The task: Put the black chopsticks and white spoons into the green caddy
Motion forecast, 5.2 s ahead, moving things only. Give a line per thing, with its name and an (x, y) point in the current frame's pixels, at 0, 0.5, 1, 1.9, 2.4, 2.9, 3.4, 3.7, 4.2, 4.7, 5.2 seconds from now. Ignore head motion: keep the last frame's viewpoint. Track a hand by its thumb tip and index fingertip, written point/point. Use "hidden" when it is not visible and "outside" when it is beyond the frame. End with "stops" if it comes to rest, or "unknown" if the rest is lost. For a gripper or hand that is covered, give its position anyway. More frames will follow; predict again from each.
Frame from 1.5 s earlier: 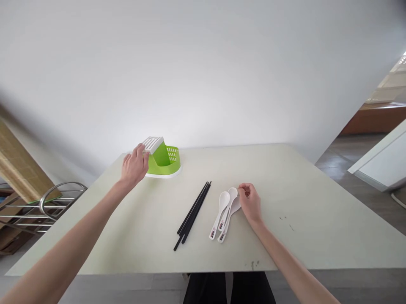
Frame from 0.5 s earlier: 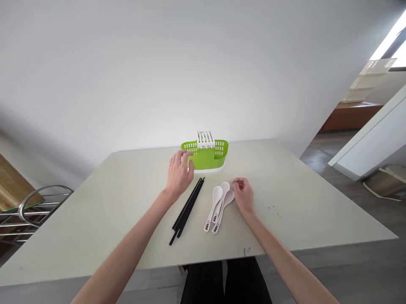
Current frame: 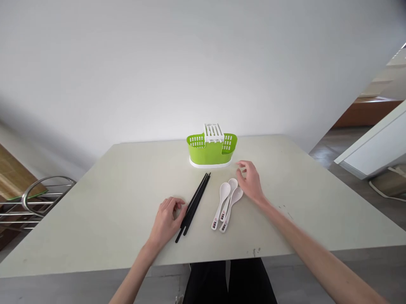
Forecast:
pair of black chopsticks: (193, 199) (193, 199) (191, 198) (163, 207) (186, 183) (189, 204) (182, 206) (190, 205) (190, 198) (174, 121) (196, 129)
left hand: (185, 205)/(185, 209) (188, 206)/(186, 206) (185, 206)/(185, 204) (153, 214)/(156, 220) (176, 205)/(178, 207) (185, 220)/(187, 237) (181, 222)/(185, 232) (170, 210)/(175, 201) (188, 179)/(190, 183) (166, 110)/(166, 112) (195, 119)/(195, 120)
right hand: (238, 171)/(236, 165) (233, 166)/(228, 155) (248, 178)/(246, 159) (261, 196)/(260, 192) (229, 186)/(226, 186) (187, 193)/(182, 207) (173, 204)/(171, 217) (180, 204)/(182, 222) (200, 225)/(211, 242) (232, 166)/(228, 154) (232, 172)/(227, 160)

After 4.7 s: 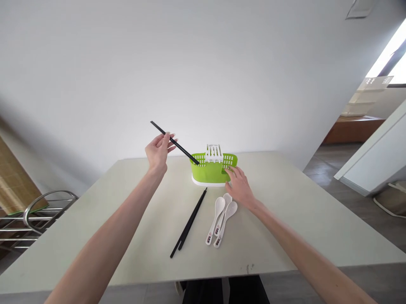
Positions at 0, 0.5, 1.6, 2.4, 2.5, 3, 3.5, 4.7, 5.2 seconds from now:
pair of black chopsticks: (174, 142) (195, 147) (200, 151) stops
pair of black chopsticks: (188, 223) (188, 223) (188, 223) (184, 224) (181, 225) (183, 223) (173, 221) (193, 202) (197, 204)
left hand: (169, 133)/(168, 134) (194, 139)/(194, 140) (200, 147)/(198, 148) (190, 209)/(188, 211) (187, 210)/(185, 213) (191, 215)/(185, 215) (174, 217)/(173, 221) (194, 201)/(193, 202) (198, 202)/(197, 203)
right hand: (228, 181)/(224, 170) (229, 187)/(224, 175) (257, 187)/(256, 176) (271, 211)/(272, 201) (272, 211)/(271, 201) (272, 211)/(272, 201) (273, 211)/(271, 202) (214, 224)/(201, 218) (224, 223)/(215, 230)

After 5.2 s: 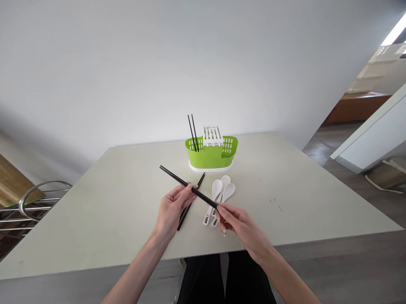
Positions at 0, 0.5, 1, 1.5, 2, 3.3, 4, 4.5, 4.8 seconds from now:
pair of black chopsticks: (190, 187) (160, 143) (184, 132) (195, 133) stops
pair of black chopsticks: (190, 203) (190, 203) (190, 203) (190, 203) (190, 203) (182, 167) stops
left hand: (192, 186)/(191, 186) (158, 141)/(158, 145) (189, 132)/(184, 133) (193, 136)/(189, 135) (196, 186)/(190, 184) (184, 165)/(183, 167) (182, 166)/(182, 169) (178, 164)/(179, 165) (178, 163)/(181, 165)
right hand: (219, 205)/(210, 212) (251, 184)/(245, 183) (252, 186)/(250, 186) (252, 186)/(250, 186) (252, 188)/(250, 188) (196, 186)/(189, 192) (202, 187)/(192, 192) (202, 190)/(192, 195) (207, 189)/(198, 198)

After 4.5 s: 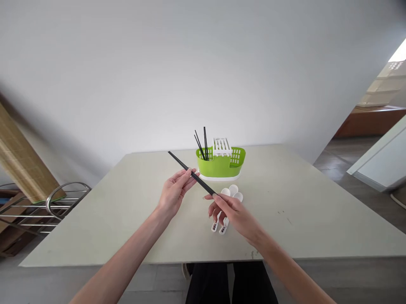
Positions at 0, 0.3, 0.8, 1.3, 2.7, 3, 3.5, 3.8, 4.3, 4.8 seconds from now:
pair of black chopsticks: (193, 176) (195, 175) (176, 133) (196, 140) stops
white spoon: (237, 198) (237, 198) (237, 198) (237, 198) (237, 198) (237, 198) (221, 219) (210, 204) (198, 146) (197, 140)
left hand: (192, 171)/(192, 171) (192, 170)/(194, 171) (177, 131)/(173, 133) (201, 144)/(196, 143) (180, 183)/(182, 189) (174, 196)/(175, 203) (172, 208)/(174, 213) (173, 211)/(174, 217) stops
right hand: (213, 194)/(203, 200) (219, 194)/(209, 203) (259, 189)/(254, 187) (262, 194)/(259, 196) (254, 199)/(252, 198) (241, 196)/(242, 200) (239, 199)/(245, 207) (240, 181)/(247, 188) (214, 132)/(217, 135) (211, 125)/(213, 128)

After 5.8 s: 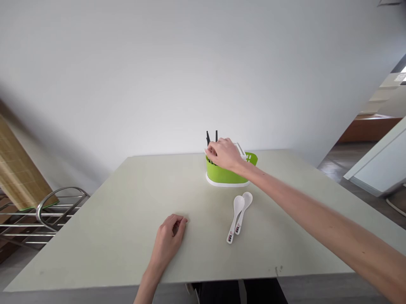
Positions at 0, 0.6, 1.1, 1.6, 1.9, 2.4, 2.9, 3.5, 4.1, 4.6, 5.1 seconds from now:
white spoon: (243, 212) (243, 212) (243, 212) (243, 212) (243, 212) (243, 212) (243, 212) (264, 201) (221, 143) (213, 148) (207, 152)
left hand: (187, 218)/(186, 226) (189, 213)/(188, 219) (207, 151)/(206, 146) (209, 151)/(211, 150) (205, 153)/(210, 151) (201, 156)/(210, 151) (186, 178)/(188, 176) (172, 191)/(176, 189) (175, 193)/(179, 192) stops
right hand: (208, 150)/(211, 155) (254, 173)/(258, 182) (266, 196)/(267, 204) (264, 197)/(265, 205) (265, 197)/(267, 206) (265, 197)/(267, 206) (258, 192)/(256, 196) (265, 182)/(272, 190) (226, 128)/(229, 132) (216, 154)/(213, 157) (209, 157)/(206, 151)

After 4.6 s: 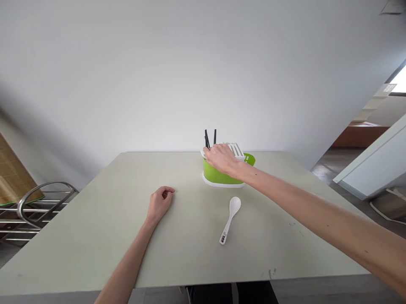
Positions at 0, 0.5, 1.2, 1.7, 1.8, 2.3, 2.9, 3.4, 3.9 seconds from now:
green utensil caddy: (226, 169) (226, 169) (226, 169) (226, 169) (226, 169) (226, 169) (226, 169) (225, 169) (240, 167)
white spoon: (211, 148) (204, 152) (206, 156) stops
white spoon: (230, 219) (230, 219) (226, 224) (227, 144) (224, 145) (217, 158) (217, 164) stops
right hand: (214, 155)/(210, 157) (207, 157)/(203, 151) (231, 204)/(230, 209) (235, 131)/(233, 133) (230, 131)/(229, 133) (228, 155)/(217, 154) (217, 163)/(216, 156) (232, 173)/(226, 152) (252, 168)/(245, 149)

